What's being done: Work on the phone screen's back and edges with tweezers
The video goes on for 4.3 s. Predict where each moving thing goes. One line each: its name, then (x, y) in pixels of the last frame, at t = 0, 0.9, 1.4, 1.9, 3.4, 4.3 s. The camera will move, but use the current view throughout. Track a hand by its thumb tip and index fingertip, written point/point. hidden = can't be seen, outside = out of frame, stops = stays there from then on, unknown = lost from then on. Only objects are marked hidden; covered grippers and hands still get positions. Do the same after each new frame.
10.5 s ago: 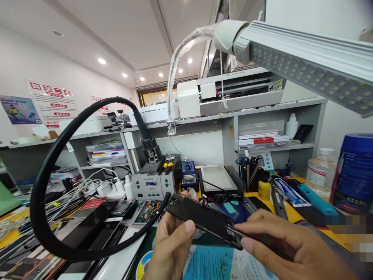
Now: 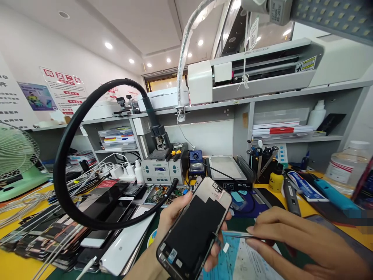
phone screen assembly: (194, 229) (204, 234) (204, 235) (204, 229) (208, 238) (207, 239)
metal tweezers: (248, 236) (236, 256) (236, 257) hidden (239, 262) (238, 262)
left hand: (191, 190)/(231, 216) (208, 200)/(237, 262) (207, 198)/(242, 250) (202, 196)/(235, 236) (207, 201)/(252, 271) (211, 205)/(244, 260)
right hand: (250, 242)/(247, 239) (247, 258)/(238, 254) (249, 263)/(241, 256) unknown

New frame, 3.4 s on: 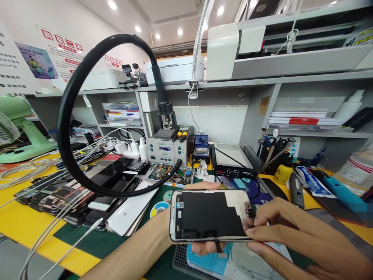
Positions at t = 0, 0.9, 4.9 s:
phone screen assembly: (212, 215) (212, 216) (226, 187)
metal tweezers: (244, 240) (242, 241) (266, 194)
left hand: (213, 182)/(257, 250) (216, 187)/(252, 240) (218, 192)/(232, 196)
right hand: (252, 244)/(248, 239) (249, 243)/(244, 240) (258, 198)/(241, 198)

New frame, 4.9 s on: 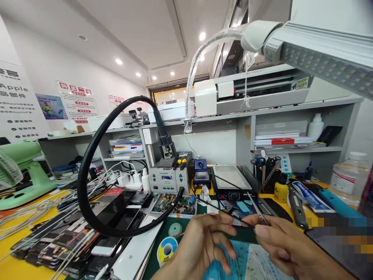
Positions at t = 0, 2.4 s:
metal tweezers: (261, 215) (270, 223)
left hand: (219, 218)/(233, 222) (229, 228)/(220, 205)
right hand: (253, 221)/(243, 222) (275, 229)/(268, 225)

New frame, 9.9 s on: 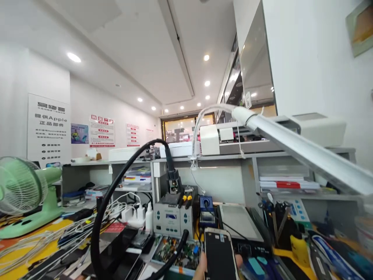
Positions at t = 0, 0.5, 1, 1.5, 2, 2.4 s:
phone screen assembly: hidden (209, 237) (207, 275) (199, 266) (201, 269) (201, 270)

